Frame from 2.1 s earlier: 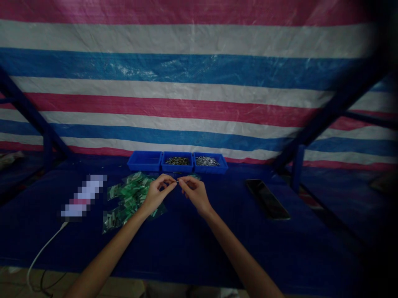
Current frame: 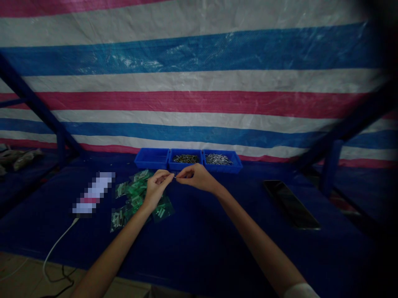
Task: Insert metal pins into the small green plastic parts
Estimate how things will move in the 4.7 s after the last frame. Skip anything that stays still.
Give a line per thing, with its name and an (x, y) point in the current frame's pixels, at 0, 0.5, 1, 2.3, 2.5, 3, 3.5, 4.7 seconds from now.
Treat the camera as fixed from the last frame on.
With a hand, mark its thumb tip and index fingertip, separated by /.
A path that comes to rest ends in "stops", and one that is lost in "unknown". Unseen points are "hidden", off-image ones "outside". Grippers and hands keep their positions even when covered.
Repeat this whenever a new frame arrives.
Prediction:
small green plastic bag of parts: hidden hidden (202, 178) (169, 176) (171, 175) (156, 152) hidden hidden
small green plastic bag of parts: (163, 209) (163, 209) (163, 209) (163, 209) (163, 209) (163, 209) (162, 211) (162, 153)
left hand: (174, 176)/(174, 178) (179, 180)/(178, 175) (174, 177)/(178, 177) (169, 175)/(170, 170) (171, 177)/(171, 172) (157, 151)/(156, 154) (159, 151)/(156, 152) (157, 153)/(160, 151)
right hand: (178, 180)/(176, 180) (182, 171)/(180, 172) (201, 177)/(205, 173) (178, 173)/(171, 172) (179, 171)/(172, 165) (165, 213)/(161, 195) (166, 220)/(161, 194) (173, 151)/(170, 153)

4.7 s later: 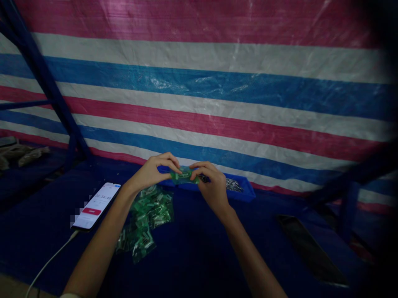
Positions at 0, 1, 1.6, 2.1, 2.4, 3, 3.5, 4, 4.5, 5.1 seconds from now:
small green plastic bag of parts: (183, 175) (168, 175) (169, 174) hidden hidden hidden hidden hidden hidden hidden
small green plastic bag of parts: hidden (164, 205) (176, 195) (183, 169) (190, 166) (166, 169) (169, 172) (170, 173) hidden hidden
small green plastic bag of parts: (162, 214) (162, 214) (162, 214) (162, 214) (162, 214) (162, 214) (162, 209) (180, 187) (195, 176) (199, 173)
left hand: (178, 175)/(181, 173) (169, 166)/(166, 167) (175, 163)/(175, 166) (187, 173)/(187, 171) (185, 167)/(184, 163) (166, 166)/(163, 162) (168, 170)/(167, 166) (171, 163)/(170, 161) (176, 171)/(175, 175) (190, 170)/(193, 165)
right hand: (193, 174)/(191, 177) (159, 216)/(168, 205) (176, 189)/(174, 183) (190, 173)/(189, 166) (197, 168)/(195, 162) (176, 199)/(176, 192) (165, 212)/(173, 199) (183, 187)/(184, 184) (192, 177)/(192, 172) (203, 173)/(200, 171)

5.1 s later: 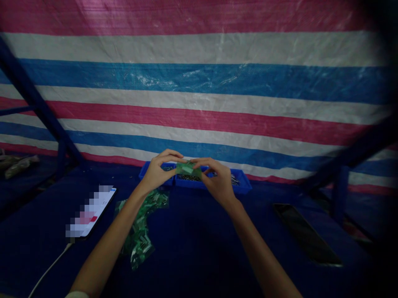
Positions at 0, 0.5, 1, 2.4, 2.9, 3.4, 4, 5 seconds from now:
small green plastic bag of parts: (188, 171) (188, 180) (190, 195) (193, 178) (165, 171) (165, 172) (165, 172) hidden
small green plastic bag of parts: hidden hidden hidden hidden (158, 202) (158, 202) (162, 203) (187, 170)
left hand: (183, 167)/(186, 163) (185, 181)/(190, 176) (189, 194)/(183, 196) (189, 180)/(186, 178) (165, 169)/(160, 166) (162, 169)/(159, 163) (170, 190)/(169, 185) (185, 173)/(182, 171)
right hand: (197, 170)/(193, 168) (201, 179)/(198, 183) (196, 196)/(193, 188) (198, 182)/(197, 168) (178, 199)/(174, 193) (166, 213)/(163, 204) (167, 211)/(167, 194) (190, 174)/(191, 164)

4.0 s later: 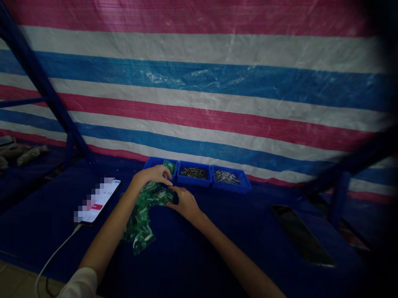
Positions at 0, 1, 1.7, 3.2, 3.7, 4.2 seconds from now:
small green plastic bag of parts: (164, 196) (191, 166) (183, 163) (172, 166) stops
small green plastic bag of parts: hidden (159, 199) (159, 199) (170, 202) (198, 168) (203, 169)
left hand: (172, 185)/(172, 180) (189, 169)/(186, 167) (181, 161)/(179, 164) (178, 161)/(178, 163) (185, 161)/(181, 161) (195, 171)/(196, 168)
right hand: (168, 205)/(169, 189) (194, 170)/(195, 161) (193, 170)/(197, 155) (172, 204)/(168, 189) (198, 172)/(196, 164) (206, 170)/(203, 169)

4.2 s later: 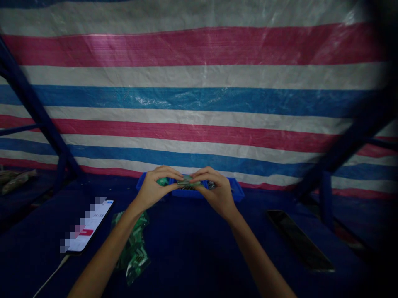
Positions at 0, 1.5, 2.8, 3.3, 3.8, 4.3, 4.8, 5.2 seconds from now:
small green plastic bag of parts: (186, 182) (148, 181) hidden hidden hidden hidden hidden hidden
small green plastic bag of parts: hidden hidden (185, 185) (184, 179) (186, 182) (158, 165) (148, 178) hidden
left hand: (182, 184)/(183, 181) (150, 178)/(148, 174) (180, 177)/(179, 168) (180, 179)/(179, 177) (177, 181)/(182, 179) (159, 166)/(158, 167) (148, 177)/(145, 173) (150, 176)/(146, 168)
right hand: (192, 183)/(189, 182) (181, 194)/(178, 188) (183, 183)/(180, 178) (188, 183)/(187, 176) (197, 183)/(192, 185) (184, 185)/(183, 172) (177, 193)/(174, 187) (158, 220)/(153, 211)

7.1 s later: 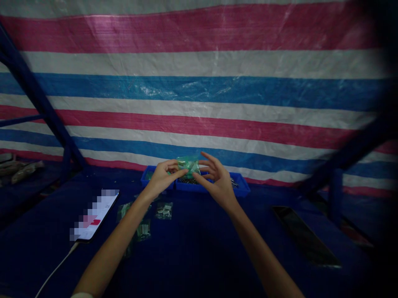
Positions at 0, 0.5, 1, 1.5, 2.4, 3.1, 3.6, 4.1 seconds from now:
small green plastic bag of parts: (164, 210) (164, 210) (164, 210) (164, 211) (188, 172) (166, 169) (167, 173) (165, 174)
right hand: (194, 175)/(198, 154) (200, 175)/(196, 179) (173, 201)/(168, 198) (170, 214)/(164, 205) (190, 177)/(190, 171) (204, 166)/(202, 161) (220, 161)/(214, 158) (208, 164)/(203, 164)

